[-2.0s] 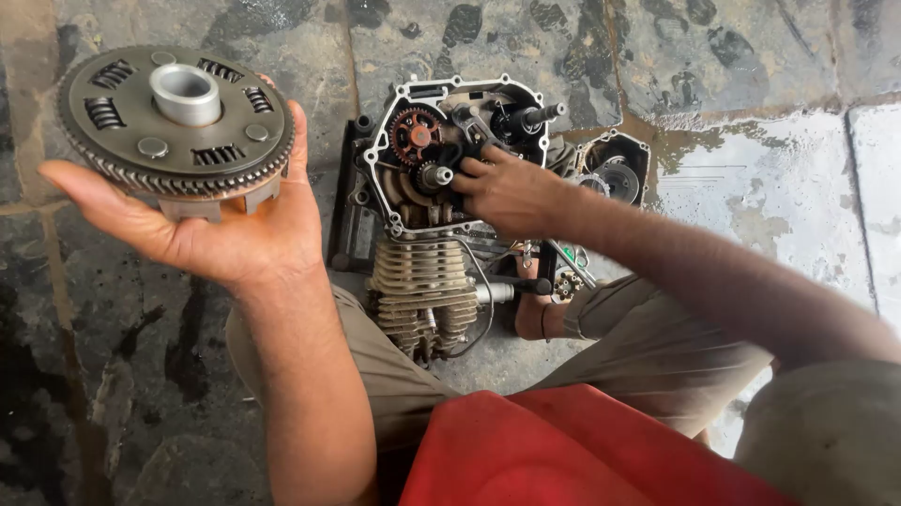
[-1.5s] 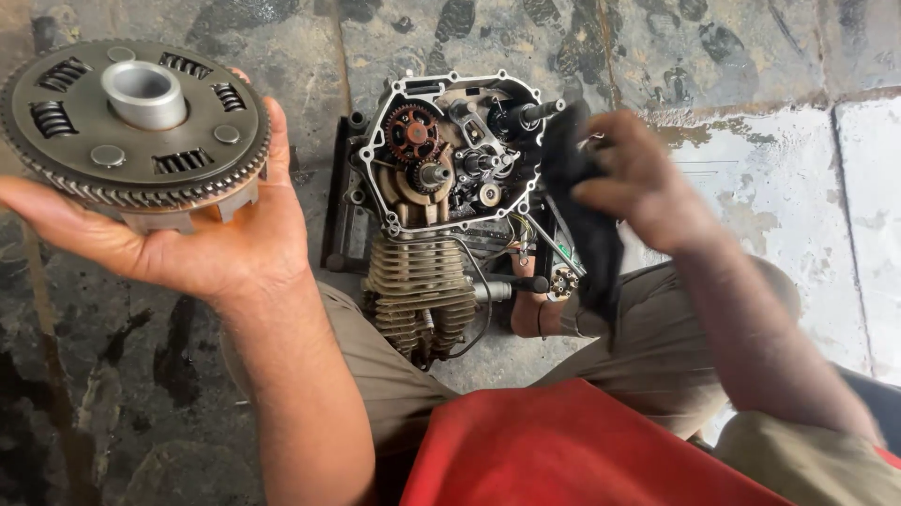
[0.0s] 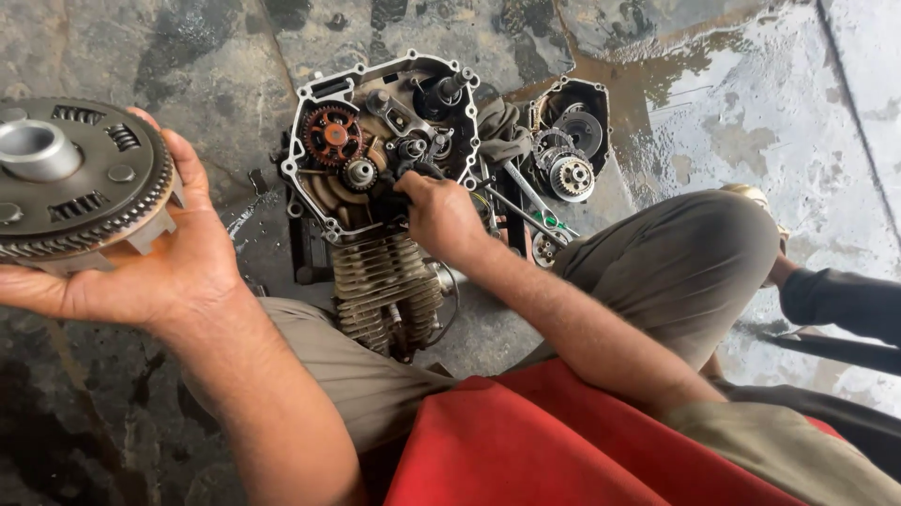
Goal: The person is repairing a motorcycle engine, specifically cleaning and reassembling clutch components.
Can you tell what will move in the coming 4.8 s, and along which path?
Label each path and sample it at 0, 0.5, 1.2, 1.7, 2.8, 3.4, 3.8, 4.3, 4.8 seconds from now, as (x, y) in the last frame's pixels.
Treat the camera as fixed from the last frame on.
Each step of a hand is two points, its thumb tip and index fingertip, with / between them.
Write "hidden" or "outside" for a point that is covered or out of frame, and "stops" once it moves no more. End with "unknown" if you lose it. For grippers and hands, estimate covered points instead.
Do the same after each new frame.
toothed metal clutch basket: (49, 180) (56, 179) (65, 216) (143, 233) (64, 184) (77, 198) (69, 218) (100, 226) (154, 213)
black cleaning rag: (403, 191) (472, 148) (456, 199) (395, 225) (769, 236) (477, 181) (478, 145) (490, 180) (480, 166)
left hand: outside/(40, 151) outside/(19, 164) outside/(53, 199) (116, 174)/(186, 82) outside/(52, 161) outside/(59, 177) outside/(57, 180) (20, 309)/(69, 196) (125, 220)/(134, 170)
right hand: (423, 208)/(405, 189) (522, 157)/(495, 131) (472, 175)/(456, 169) (419, 222)/(417, 208) (648, 182)/(647, 173) (472, 231)/(460, 181) (503, 193)/(481, 174) (501, 176)/(468, 163) (481, 208)/(475, 199)

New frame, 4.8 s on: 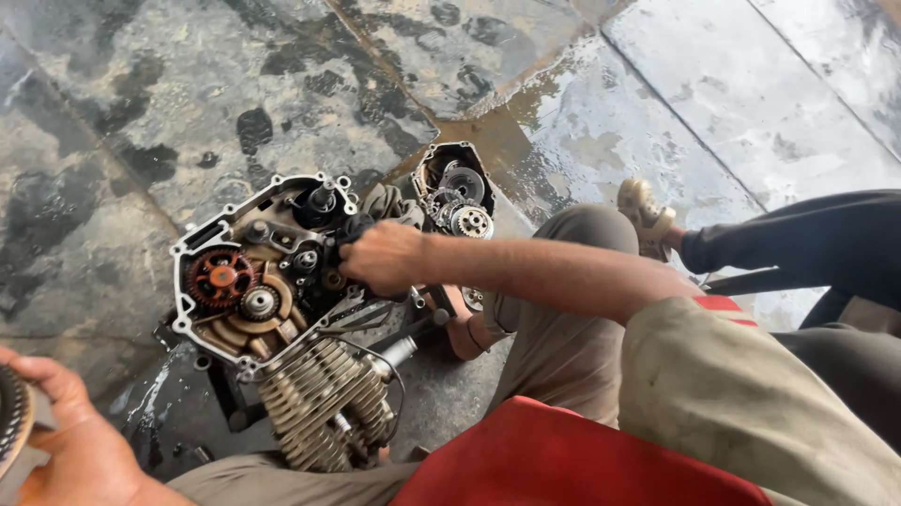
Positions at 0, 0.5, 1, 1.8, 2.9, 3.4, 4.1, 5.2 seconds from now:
toothed metal clutch basket: (13, 415) outside outside outside outside outside outside outside
black cleaning rag: (356, 236) (339, 224) (394, 247) (312, 277) (317, 280) (296, 281) (305, 278) (306, 290)
right hand: (371, 272)/(364, 267) (363, 257)/(344, 254) (390, 212)/(372, 213) (325, 315)/(299, 312) (352, 298)/(352, 286) (318, 297)/(287, 310) (327, 302)/(299, 309) (347, 289)/(323, 286)

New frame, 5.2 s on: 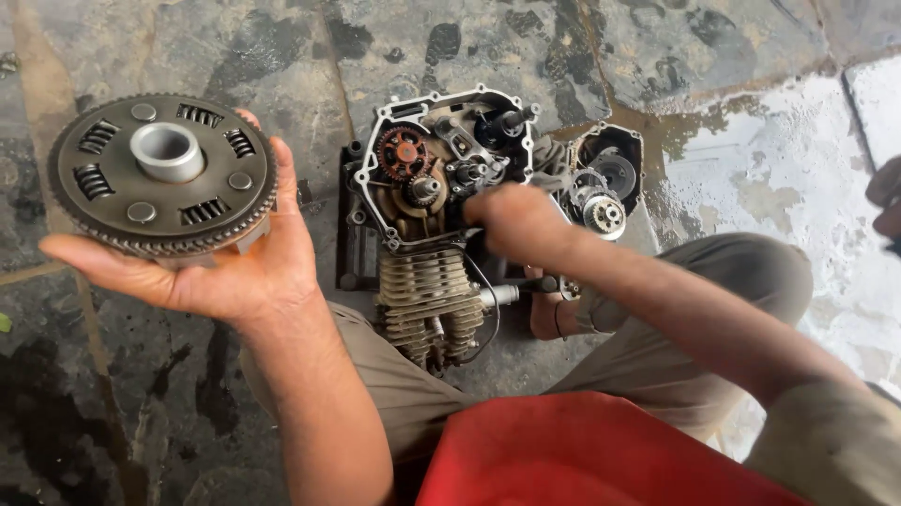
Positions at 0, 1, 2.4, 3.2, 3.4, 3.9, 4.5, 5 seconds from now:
toothed metal clutch basket: (163, 176) (145, 170) (141, 174) (137, 168) (133, 170) (133, 171) (129, 158) (166, 175)
black cleaning rag: (462, 211) (420, 130) (386, 154) (386, 150) (402, 139) (390, 132) (397, 112) (564, 228)
left hand: (83, 261)/(131, 163) (40, 264)/(96, 157) (49, 261)/(88, 163) (49, 263)/(85, 161) (42, 263)/(84, 162) (33, 267)/(71, 155) (19, 251)/(70, 145) (58, 263)/(123, 158)
right hand: (498, 227)/(477, 214) (429, 136)/(409, 133) (410, 172)/(409, 172) (405, 128)/(395, 131) (412, 131)/(419, 136) (399, 172)/(392, 168) (418, 134)/(405, 123) (643, 237)/(630, 228)

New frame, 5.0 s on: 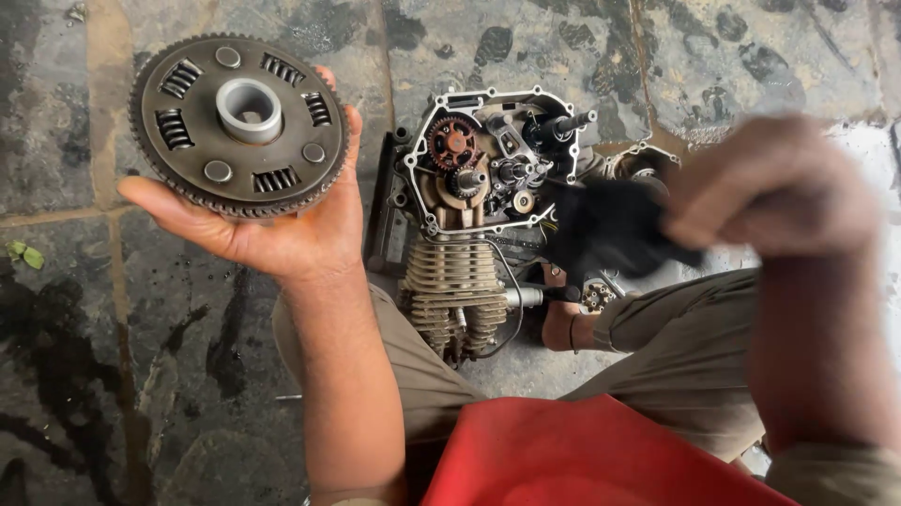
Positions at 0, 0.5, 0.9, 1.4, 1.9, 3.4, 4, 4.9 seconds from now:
toothed metal clutch basket: (239, 126) (435, 167) (541, 205) (557, 206) (532, 220) (569, 227) (574, 220) (567, 212)
black cleaning rag: (619, 228) (660, 316) (625, 312) (645, 220) (615, 192) (627, 174) (643, 159) (595, 214)
left hand: (134, 200)/(203, 105) (313, 197)/(428, 53) (458, 200)/(557, 111) (491, 198)/(551, 110) (483, 201)/(526, 152) (530, 205)/(559, 158) (526, 200)/(563, 133) (534, 214)/(534, 121)
right hand: (703, 247)/(692, 236) (705, 306)/(658, 297) (646, 303)/(620, 290) (666, 242)/(676, 231) (588, 207)/(598, 150) (611, 198)/(601, 151) (662, 126)/(643, 121) (572, 209)/(572, 182)

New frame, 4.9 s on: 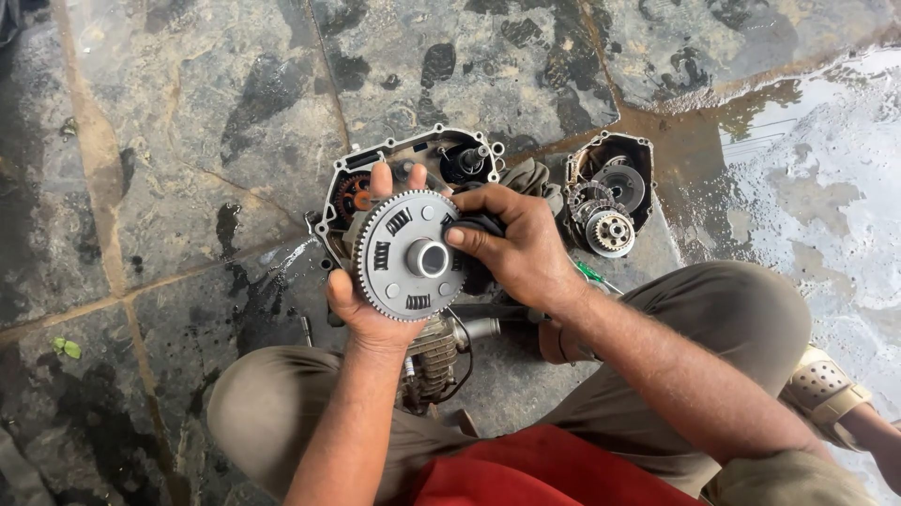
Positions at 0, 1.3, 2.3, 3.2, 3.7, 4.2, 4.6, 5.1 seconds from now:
toothed metal clutch basket: (412, 253) (416, 253) (433, 262) (434, 258) (436, 256) (445, 264) (450, 266) (426, 257)
black cleaning rag: (479, 236) (483, 178) (462, 187) (470, 166) (448, 185) (451, 169) (453, 167) (463, 148)
left hand: (330, 280)/(385, 164) (332, 272)/(393, 166) (378, 271)/(424, 181) (389, 271)/(422, 179) (389, 262)/(431, 196) (397, 263)/(437, 193) (394, 257)/(445, 196) (377, 252)/(428, 194)
right hand: (447, 239)/(452, 208) (469, 215)/(484, 199) (468, 259)/(455, 250) (454, 226)/(447, 209) (467, 254)/(444, 245) (476, 243)/(441, 230) (488, 232)/(457, 226) (468, 246)/(446, 217)

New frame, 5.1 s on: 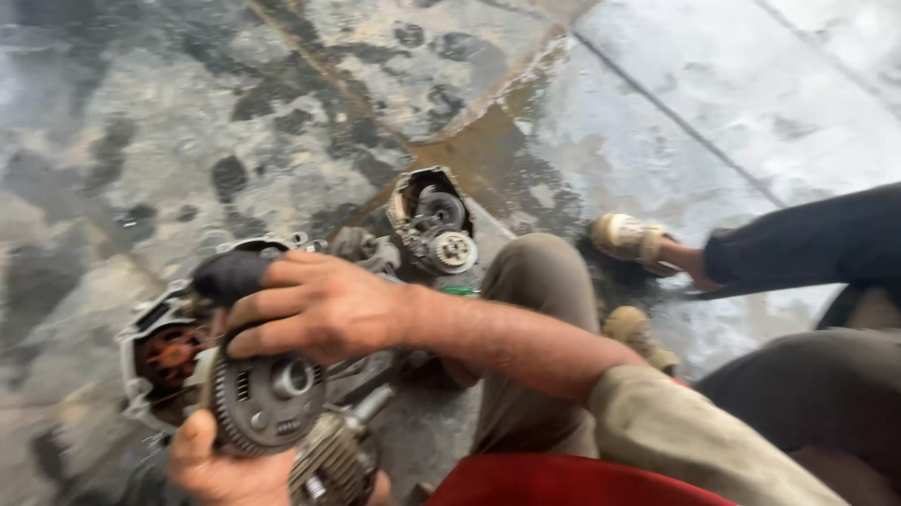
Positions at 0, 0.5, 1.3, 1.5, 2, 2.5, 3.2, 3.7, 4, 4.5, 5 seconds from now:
toothed metal clutch basket: (265, 387) (176, 412) (230, 400) (219, 402) (227, 398) (208, 398) (200, 384) (229, 406) (225, 402) (195, 419) (177, 425)
black cleaning rag: (237, 278) (226, 381) (325, 360) (326, 324) (249, 338) (364, 407) (245, 412) (288, 302) (267, 348) (338, 364) (302, 314)
left hand: (194, 416)/(247, 324) (228, 411)/(213, 311) (149, 469)/(173, 333) (107, 482)/(162, 331) (164, 454)/(186, 326) (146, 468)/(143, 346) (138, 462)/(148, 348) (130, 483)/(158, 341) (174, 450)/(199, 328) (188, 482)/(124, 365) outside/(104, 361)
right hand: (294, 357)/(248, 347) (259, 397)/(222, 373) (314, 293)/(303, 280) (328, 262)/(324, 251) (289, 394)/(236, 395) (283, 355)/(299, 366) (288, 423)/(247, 427) (328, 310)/(298, 280) (302, 386)/(265, 380) (304, 303)/(287, 314) (309, 310)/(314, 302)

